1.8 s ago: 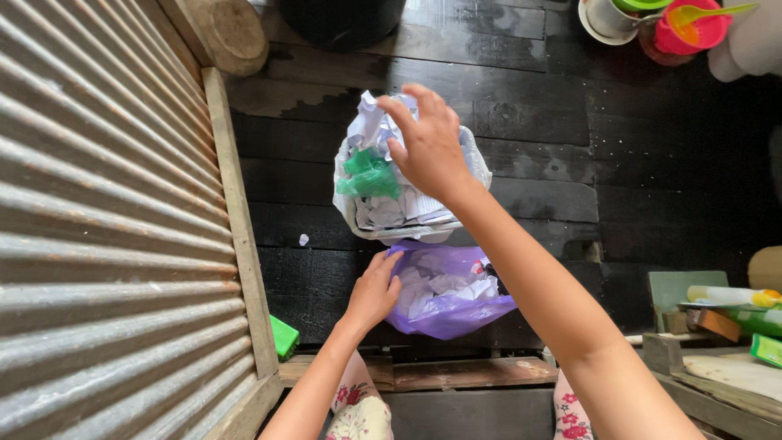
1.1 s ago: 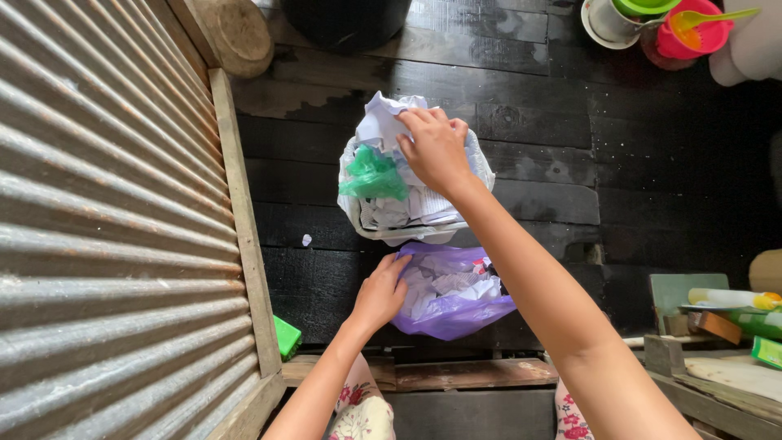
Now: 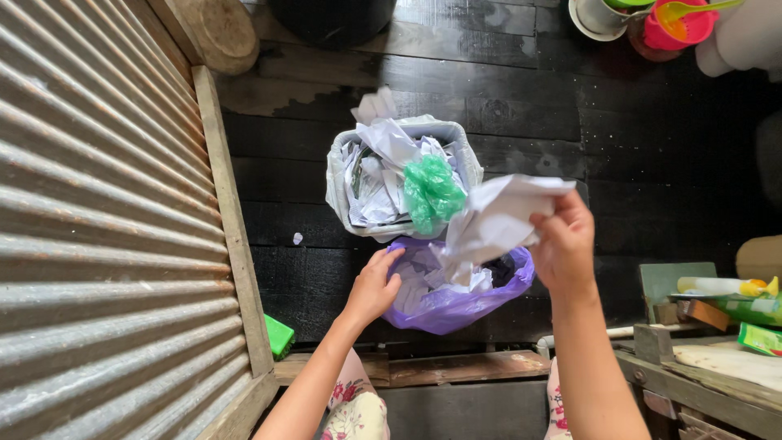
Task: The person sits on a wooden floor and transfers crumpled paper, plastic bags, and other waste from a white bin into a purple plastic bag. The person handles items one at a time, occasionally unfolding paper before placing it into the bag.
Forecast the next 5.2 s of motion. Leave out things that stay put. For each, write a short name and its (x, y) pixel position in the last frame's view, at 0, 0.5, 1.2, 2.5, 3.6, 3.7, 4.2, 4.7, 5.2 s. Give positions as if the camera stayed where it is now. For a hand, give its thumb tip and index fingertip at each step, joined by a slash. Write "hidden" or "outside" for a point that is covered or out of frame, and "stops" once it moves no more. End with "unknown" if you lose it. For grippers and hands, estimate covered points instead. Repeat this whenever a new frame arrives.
purple plastic bag: (455, 303) (476, 278) stops
large white paper sheet: (501, 218) (464, 272) (443, 287) (456, 302) (468, 309) (466, 311) (465, 307) (458, 302) (466, 308)
left hand: (396, 278)/(401, 251) (432, 303)/(427, 275) (432, 296)/(431, 264) (435, 296)/(434, 293) (433, 303)/(430, 294) (433, 295)/(432, 292) (429, 296)/(428, 285) (448, 303)/(453, 295) (429, 289)/(424, 282)
right hand: (536, 218)/(536, 186) (486, 265)/(490, 247) (451, 288)/(439, 270) (437, 265)/(438, 273) (440, 282)/(441, 285) (443, 282)/(444, 283) (444, 277)/(442, 280) (447, 264)/(448, 268) (448, 257)/(445, 254)

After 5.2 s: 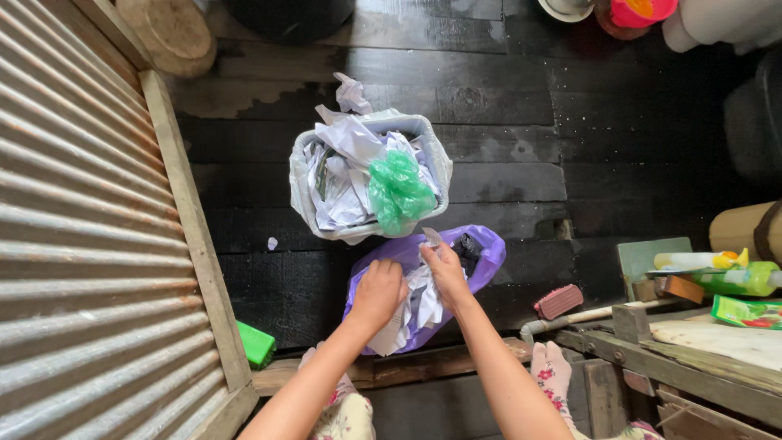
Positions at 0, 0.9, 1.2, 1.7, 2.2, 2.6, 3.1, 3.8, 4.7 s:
purple plastic bag: (430, 279) (430, 279) (430, 279) (422, 274) (422, 273) (413, 281) (415, 289) (415, 269) (390, 282)
large white paper sheet: (413, 306) (414, 297) (414, 280) (407, 290) (397, 275) stops
crumpled green plastic bag: (400, 191) (400, 191) (400, 191) (400, 191) (400, 191) (400, 191) (397, 214) hidden (383, 277)
left hand: (403, 282)/(398, 276) (400, 280)/(396, 273) (398, 274)/(403, 266) (379, 297)/(390, 266) (365, 278)/(372, 255) (362, 267)/(363, 235) (366, 267)/(368, 236) (372, 271)/(375, 235) (367, 269)/(371, 240)
right hand: (423, 249)/(420, 246) (469, 245)/(474, 240) (427, 266)/(443, 245) (397, 291)/(400, 270) (424, 256)/(428, 243) (474, 226)/(473, 212) (424, 219)/(404, 193) (391, 299)/(384, 274) (384, 172)/(387, 137)

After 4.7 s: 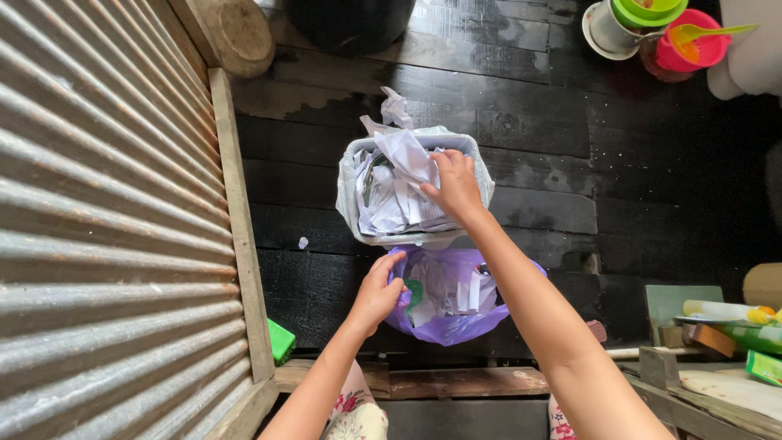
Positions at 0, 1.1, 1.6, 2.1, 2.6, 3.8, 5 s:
purple plastic bag: (452, 299) (459, 305) (469, 290) (464, 287) (464, 297) (459, 290) (460, 284)
crumpled white paper: (411, 156) (459, 227) (429, 285) (425, 280) (418, 279) (418, 279) hidden
white face mask: hidden (413, 168) (413, 168) (413, 168) (413, 168) (411, 170) (416, 299)
left hand: (399, 282)/(405, 254) (400, 282)/(401, 249) (399, 284)/(403, 248) (399, 281)/(403, 248) (394, 278)/(396, 244) stops
right hand: (424, 188)/(431, 155) (478, 251)/(477, 243) (444, 310)/(438, 303) (427, 325)/(412, 305) (425, 292)/(425, 284) (427, 188)/(424, 174) (420, 310)/(411, 305)

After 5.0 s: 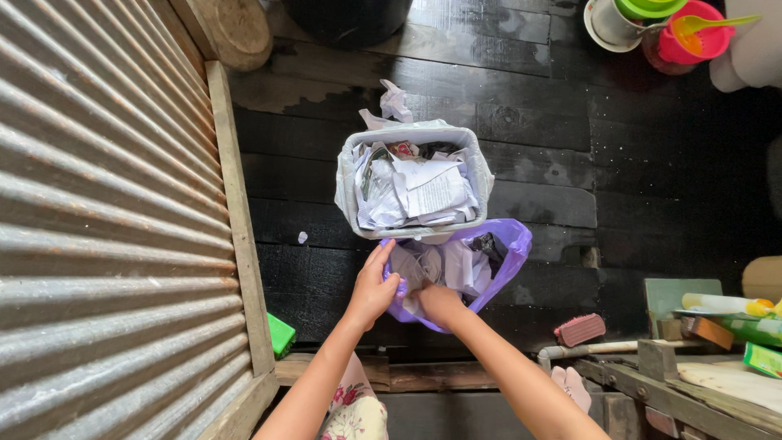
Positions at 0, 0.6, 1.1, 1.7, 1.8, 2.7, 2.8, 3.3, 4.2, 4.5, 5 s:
printed paper sheet: (433, 188) (433, 188) (420, 180) (420, 173) (420, 175) (489, 176) (479, 217) (444, 261) (441, 269) (431, 272) (431, 272)
right hand: (419, 305)/(410, 300) (455, 216)/(451, 194) (442, 209)/(434, 191) (445, 193)/(437, 185) (444, 194)/(437, 185) (516, 199)/(511, 172) (508, 228)/(498, 202) (450, 291)/(429, 267) (416, 318)/(412, 303) (431, 276)/(425, 262) (402, 195)/(399, 174)

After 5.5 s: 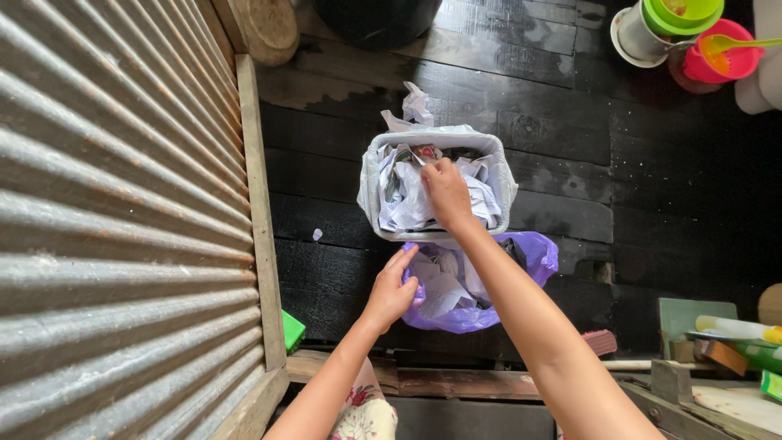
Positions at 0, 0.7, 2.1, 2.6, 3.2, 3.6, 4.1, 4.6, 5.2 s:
purple plastic bag: (467, 293) (466, 291) (477, 280) (477, 282) (476, 282) (471, 288) stops
translucent white plastic wrapper: (419, 177) (472, 186) (444, 289) (450, 311) (446, 294) (442, 303) stops
long crumpled printed paper: (413, 208) (413, 208) (413, 208) (413, 208) (413, 208) (413, 208) (442, 200) (451, 194) (478, 196)
right hand: (424, 181)/(425, 176) (508, 181)/(504, 183) (408, 303)/(409, 298) (427, 308)/(431, 294) (416, 303)/(412, 301) (455, 230)/(452, 218) (466, 223)/(469, 215) (481, 215)/(484, 208) (539, 195)/(535, 191)

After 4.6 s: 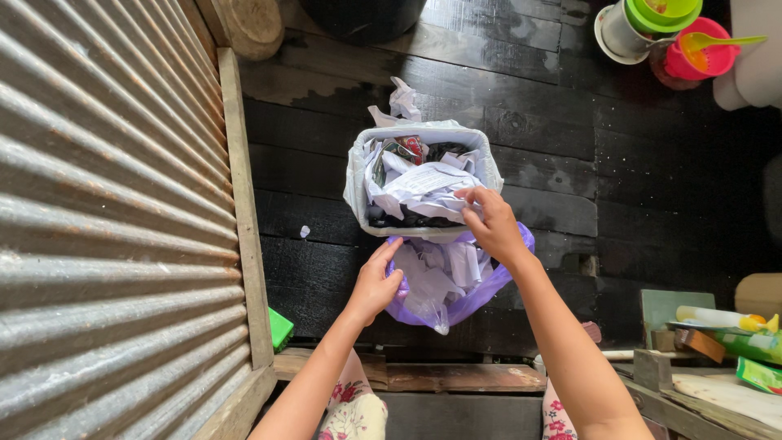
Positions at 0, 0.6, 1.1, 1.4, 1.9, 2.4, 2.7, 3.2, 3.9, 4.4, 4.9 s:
purple plastic bag: (458, 281) (456, 280) (461, 275) (459, 273) (458, 275) (454, 283) (452, 283) (449, 283) (443, 286) (454, 280) (454, 280)
long crumpled printed paper: (433, 185) (460, 187) (432, 284) (423, 277) (424, 287) (428, 286) (428, 286) (428, 286) (428, 286) hidden hidden
creased white paper sheet: hidden hidden (432, 179) (432, 179) (432, 179) (432, 179) (424, 178) (440, 159) (493, 187) (439, 261) (447, 266)
right hand: (467, 210)/(469, 203) (523, 188)/(519, 184) (452, 289)/(454, 282) (421, 319)/(405, 304) (400, 308)/(396, 304) (443, 226)/(441, 217) (428, 209)/(419, 193) (457, 190)/(455, 156) (485, 212)/(525, 180) (450, 286)/(443, 278) (450, 284)/(439, 265)

